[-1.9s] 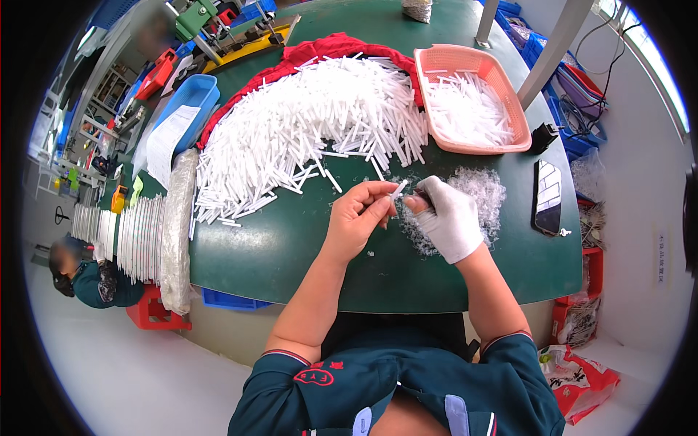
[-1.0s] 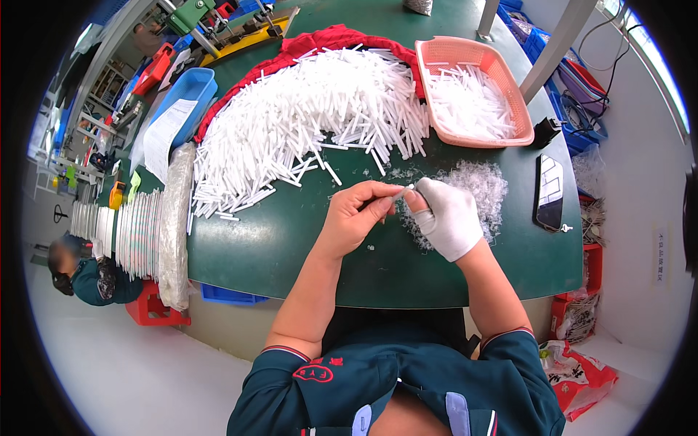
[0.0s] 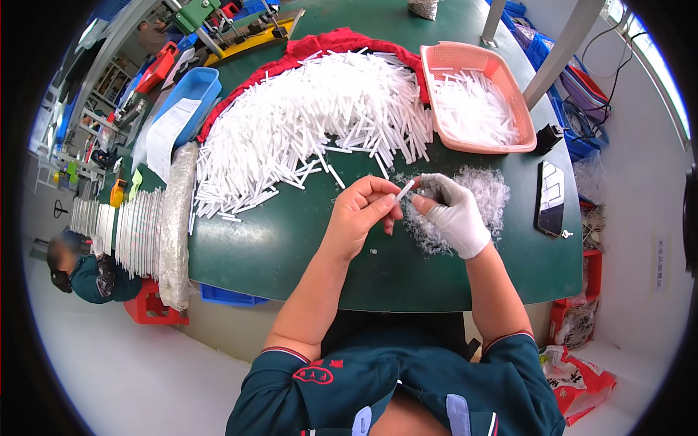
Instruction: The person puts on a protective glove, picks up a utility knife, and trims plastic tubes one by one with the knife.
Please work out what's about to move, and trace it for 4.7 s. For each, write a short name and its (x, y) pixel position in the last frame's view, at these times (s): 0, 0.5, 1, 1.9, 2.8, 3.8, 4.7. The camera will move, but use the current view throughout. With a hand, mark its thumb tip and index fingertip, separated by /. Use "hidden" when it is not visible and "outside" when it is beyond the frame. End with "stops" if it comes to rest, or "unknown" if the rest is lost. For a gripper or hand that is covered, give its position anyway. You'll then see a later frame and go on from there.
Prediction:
red-handled utility knife: (428, 193) (443, 234) (430, 245) (430, 250) (455, 224) (438, 240) (439, 237)
white plastic tube: (404, 192) (417, 193) (400, 196) (388, 191) hidden hidden hidden
left hand: (390, 196)/(396, 191) (391, 205)/(391, 195) (400, 205)/(399, 192) (383, 191)/(386, 185) (382, 177)/(381, 167) (372, 196)/(376, 187) (374, 207)/(377, 193)
right hand: (415, 199)/(413, 188) (435, 177)/(433, 181) (417, 184)/(418, 197) (407, 200)/(403, 207) (467, 156)/(452, 156) (422, 181)/(416, 186) (412, 189)/(416, 189)

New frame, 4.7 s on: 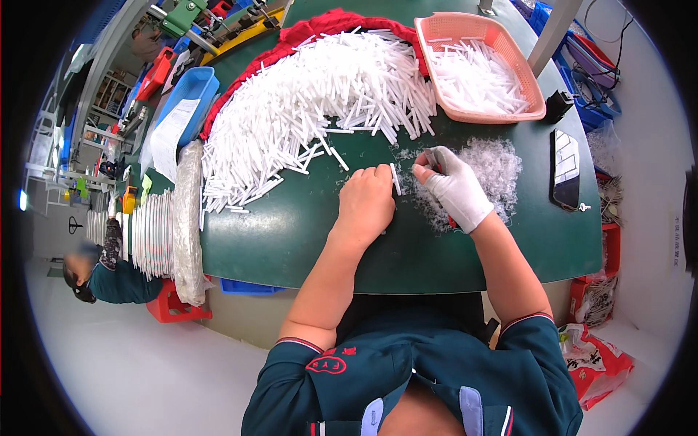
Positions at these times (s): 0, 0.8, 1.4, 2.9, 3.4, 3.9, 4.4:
red-handled utility knife: (449, 216) (425, 176) stops
left hand: (382, 189)/(384, 174) (403, 187)/(407, 172) (397, 186)/(406, 172) stops
right hand: (418, 168)/(423, 167) (409, 184)/(423, 172) (405, 186)/(427, 183) (406, 186)/(430, 186) (408, 183)/(431, 188) (409, 180)/(427, 187) (405, 187)/(426, 186)

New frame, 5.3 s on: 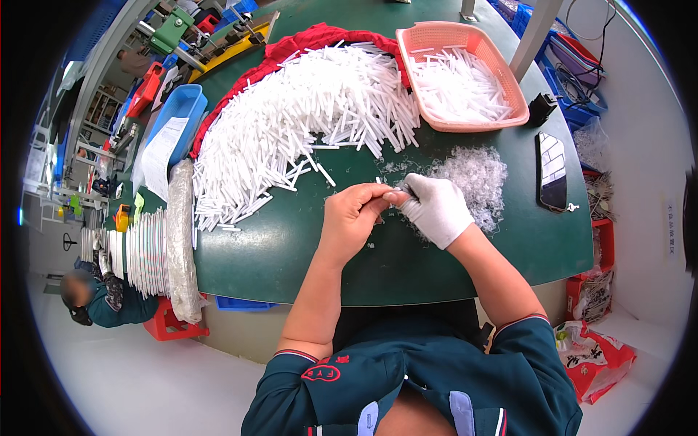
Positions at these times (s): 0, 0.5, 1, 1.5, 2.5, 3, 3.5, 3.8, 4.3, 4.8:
right hand: (394, 195)/(411, 196) (393, 195)/(411, 195) (387, 199)/(411, 196) (387, 197)/(410, 197) (386, 199)/(413, 197) (386, 198)/(410, 196) (392, 197)/(412, 197) (388, 199)/(410, 201) (389, 199)/(412, 194) (397, 189)/(396, 185)

